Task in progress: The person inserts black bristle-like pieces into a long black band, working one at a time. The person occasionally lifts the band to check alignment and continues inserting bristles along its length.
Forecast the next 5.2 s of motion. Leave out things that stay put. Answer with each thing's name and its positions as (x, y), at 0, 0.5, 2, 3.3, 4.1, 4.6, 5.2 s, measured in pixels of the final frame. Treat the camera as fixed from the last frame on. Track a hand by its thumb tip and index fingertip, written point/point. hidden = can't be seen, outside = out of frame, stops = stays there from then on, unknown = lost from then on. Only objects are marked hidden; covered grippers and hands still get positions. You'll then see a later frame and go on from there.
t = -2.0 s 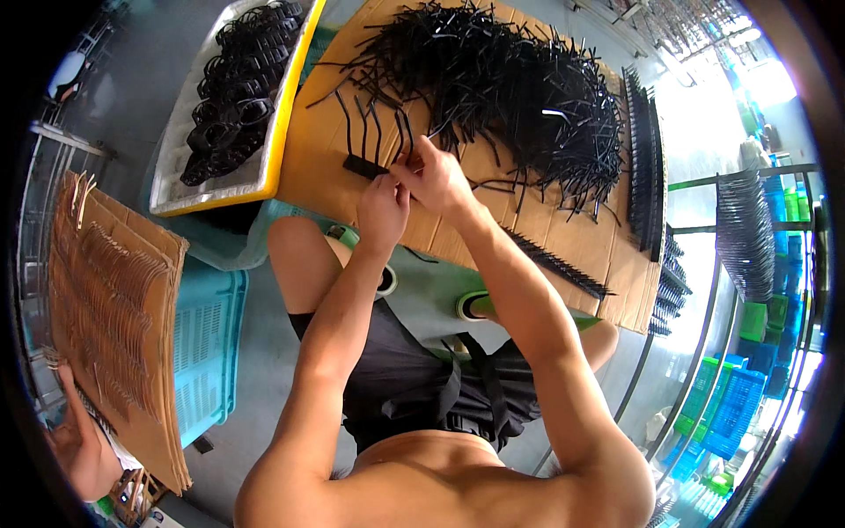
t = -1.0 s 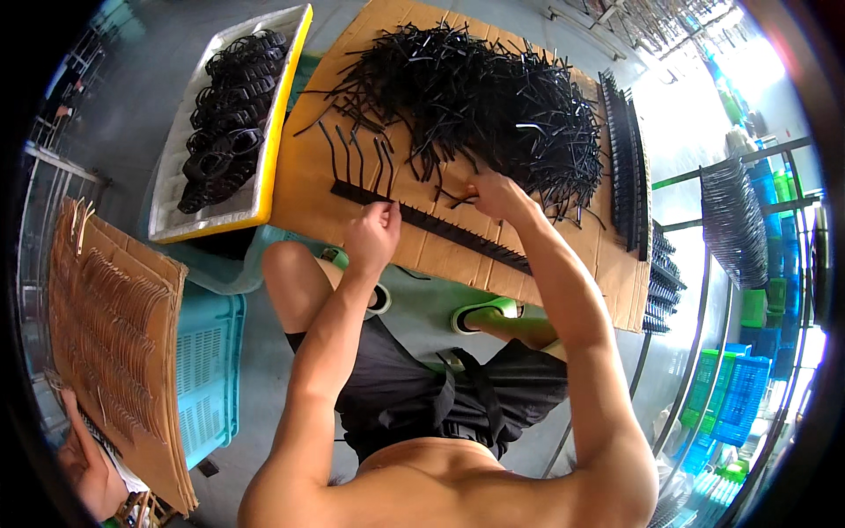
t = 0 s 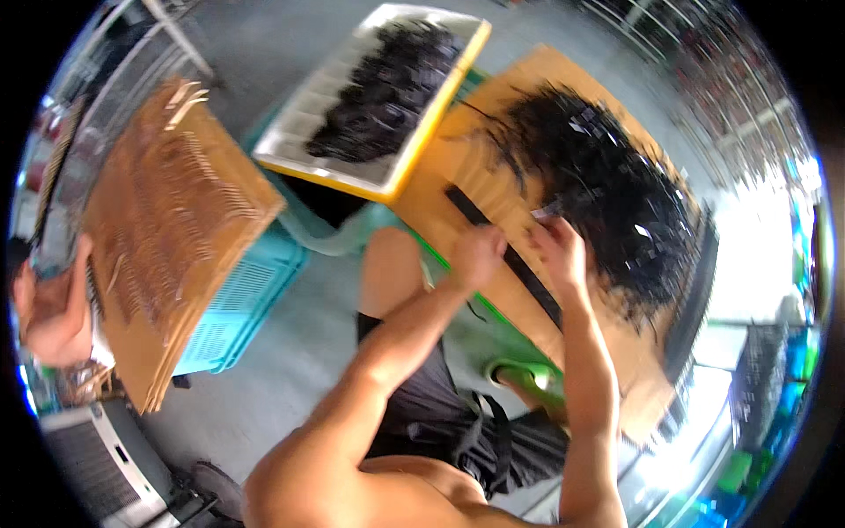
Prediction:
long black toothed band: (518, 267) (527, 277) (533, 285) (527, 278) (528, 283) (518, 273) (519, 273)
curved black plastic piece: (544, 215) (527, 221) (499, 193) stops
curved black plastic piece: hidden hidden hidden (571, 225) (547, 226) (534, 237) (538, 238)
left hand: (499, 242)/(496, 245) (500, 233)/(495, 235) (514, 253)/(507, 246) (510, 242)/(505, 239) (507, 246)/(504, 243) (500, 237)/(496, 235) (506, 247)/(501, 242)
right hand: (536, 229)/(536, 229) (514, 228)/(517, 224) (580, 284)/(598, 280) (576, 241)/(577, 236) (540, 231)/(541, 229) (514, 229)/(518, 229) (525, 238)/(529, 233)

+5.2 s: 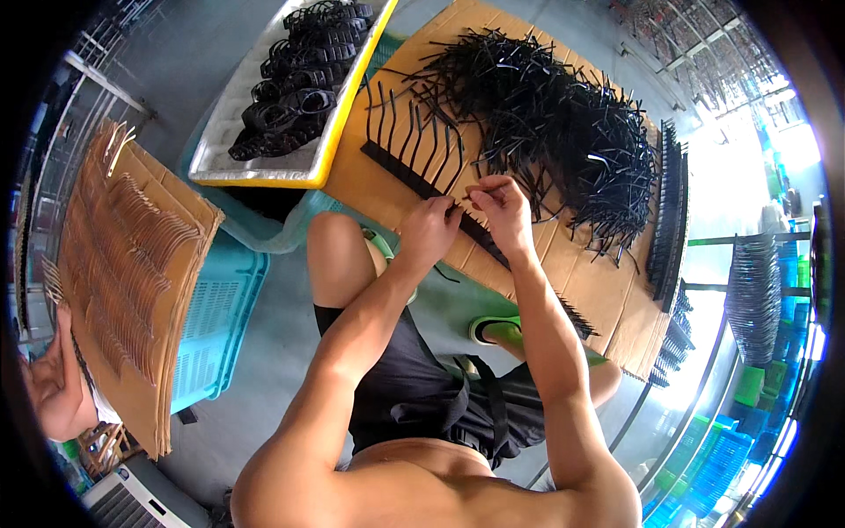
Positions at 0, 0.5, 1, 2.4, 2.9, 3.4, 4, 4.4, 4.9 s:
long black toothed band: (475, 231) (477, 231) (458, 224) (464, 240) (463, 230) (467, 233) (463, 237) stops
curved black plastic piece: (483, 191) (478, 189) (446, 169) stops
curved black plastic piece: hidden hidden hidden (495, 213) (538, 223) (534, 209) (503, 211) (495, 207) (505, 212)
left hand: (456, 207)/(450, 202) (455, 207)/(449, 208) (447, 209)/(439, 214) (443, 206)/(435, 206) (463, 220)/(455, 213) (466, 216)/(457, 212) (452, 217)/(449, 213) (450, 217)/(446, 216) (461, 226)/(456, 222)
right hand: (473, 194)/(478, 187) (465, 194)/(471, 191) (448, 123)/(456, 116) (499, 207)/(503, 191) (513, 231)/(524, 232) (521, 214)/(526, 213) (468, 209)/(468, 208) (463, 208)/(463, 206) (480, 212)/(479, 207)

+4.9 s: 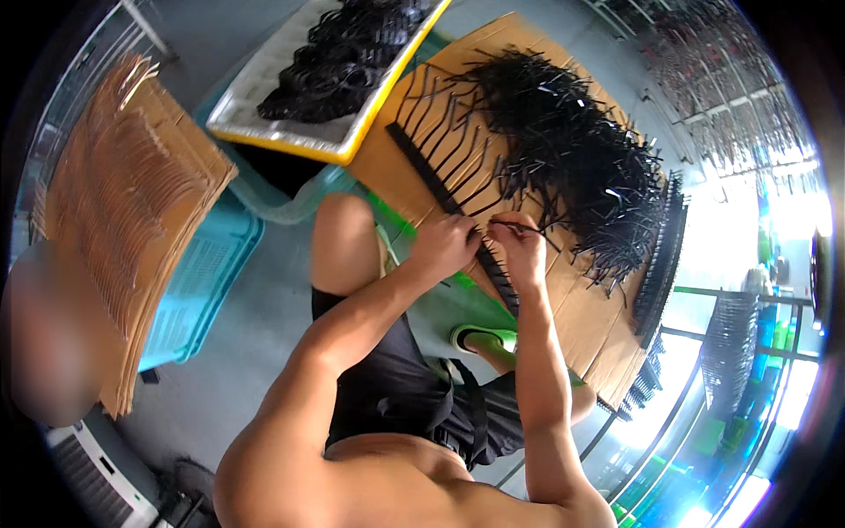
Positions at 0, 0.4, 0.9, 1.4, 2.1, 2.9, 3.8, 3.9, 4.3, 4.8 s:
long black toothed band: (471, 238) (473, 231) (485, 232) (478, 216) (475, 211) (474, 213) (478, 239) (474, 235) (476, 229) (468, 205)
left hand: (474, 233)/(470, 227) (478, 238)/(478, 233) (497, 242)/(489, 237) (499, 233)/(492, 230) (494, 228)/(488, 223) (494, 230)/(487, 224) (490, 234)/(483, 232) (491, 234)/(483, 232) (490, 231)/(485, 224) (493, 226)/(485, 222)
right hand: (497, 223)/(496, 217) (498, 227)/(498, 225) (541, 205)/(542, 196) (539, 214)/(547, 209) (540, 231)/(540, 233) (531, 203)/(536, 204) (530, 196)/(534, 196) (526, 190)/(533, 191) (523, 204)/(526, 190) (534, 202)/(539, 199)

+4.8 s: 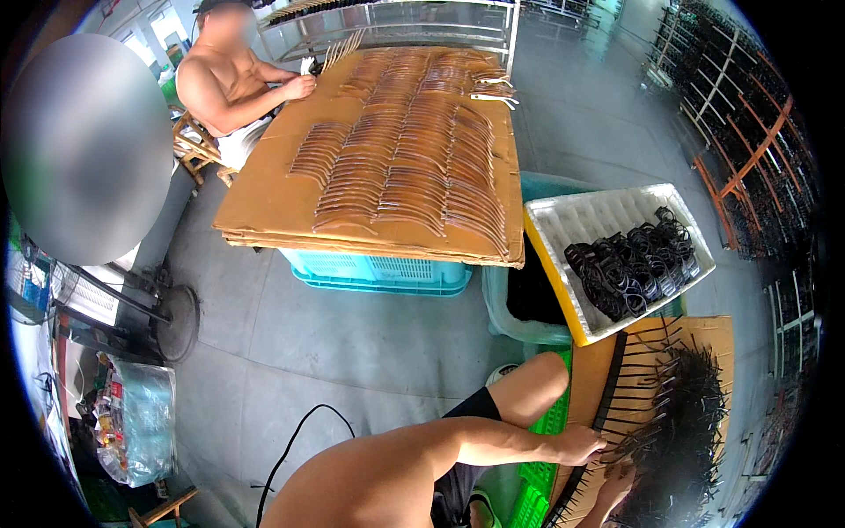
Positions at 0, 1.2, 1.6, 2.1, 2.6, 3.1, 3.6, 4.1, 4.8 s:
long black toothed band: (595, 430) (592, 440) (589, 444) (586, 451) (585, 456) (580, 443) (551, 478) stops
curved black plastic piece: hidden hidden hidden hidden hidden hidden (566, 500) (567, 484) (587, 501)
left hand: (594, 456)/(592, 449) (592, 457)/(594, 452) (591, 453)/(590, 448) (591, 453)/(583, 450) (586, 478)/(585, 472) (574, 469)/(581, 459) (553, 483)/(557, 475) stops
right hand: (623, 463)/(626, 464) (611, 457)/(609, 457) (603, 454)/(602, 453) (624, 453)/(630, 447) (625, 461)/(630, 453) (614, 472)/(623, 469) (582, 514)/(583, 513) (575, 494)/(580, 489) (571, 493)/(574, 489)

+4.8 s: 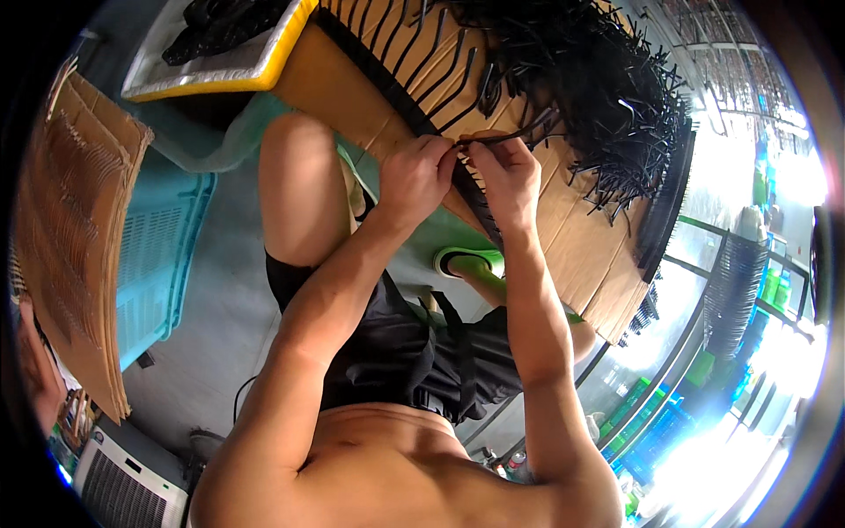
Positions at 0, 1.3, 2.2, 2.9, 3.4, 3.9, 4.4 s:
long black toothed band: (446, 156) (454, 162) (438, 118) (442, 114) (440, 113) (449, 118) (438, 119)
curved black plastic piece: (507, 135) (483, 128) hidden hidden hidden hidden hidden
curved black plastic piece: hidden (518, 153) (490, 120) hidden hidden hidden hidden
left hand: (452, 151)/(449, 148) (464, 166)/(459, 165) (476, 156)/(467, 150) (482, 156)/(475, 147) (480, 155)/(472, 146) (487, 155)/(478, 150) (476, 152)/(469, 146)
right hand: (477, 145)/(477, 138) (486, 157)/(487, 153) (526, 97)/(528, 87) (543, 87)/(546, 88) (518, 117)/(523, 110) (513, 130)/(513, 119) (499, 139)/(497, 135)

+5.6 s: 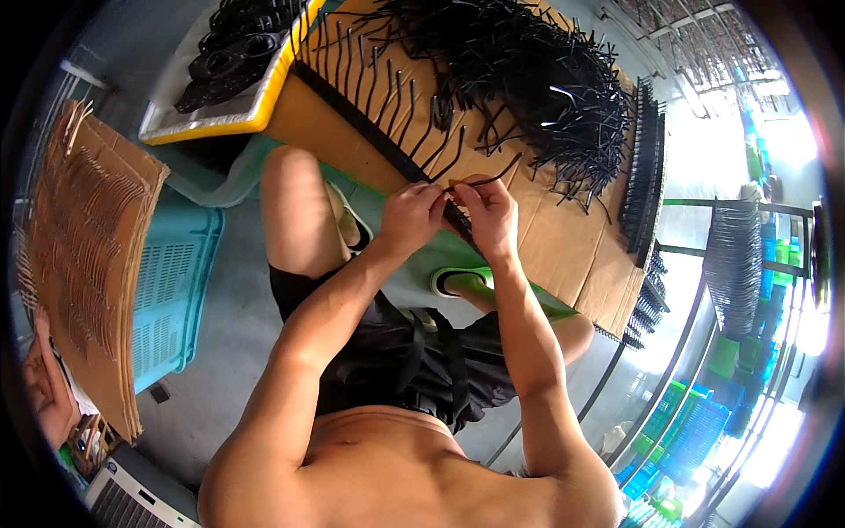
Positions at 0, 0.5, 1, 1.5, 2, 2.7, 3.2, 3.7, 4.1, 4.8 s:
long black toothed band: (417, 176) (413, 171) (414, 168) (413, 167) (415, 167) (425, 158) stops
curved black plastic piece: hidden hidden hidden hidden (488, 135) (505, 166) (504, 177) (519, 188) (518, 185) (511, 182)
left hand: (444, 197)/(439, 196) (453, 206)/(445, 207) (462, 214)/(457, 206) (464, 212)/(459, 206) (465, 210)/(458, 203) (477, 204)/(464, 203) (478, 208)/(474, 201) (479, 207)/(474, 201) (480, 206)/(476, 200) (485, 214)/(480, 210)
right hand: (460, 185)/(460, 181) (497, 117)/(499, 114) (513, 128)/(518, 133) (510, 149)/(504, 128) (508, 150)/(502, 133) (492, 162)/(496, 161) (494, 182)/(497, 179) (499, 189)/(496, 188) (497, 186)/(495, 186) (507, 195)/(508, 189)

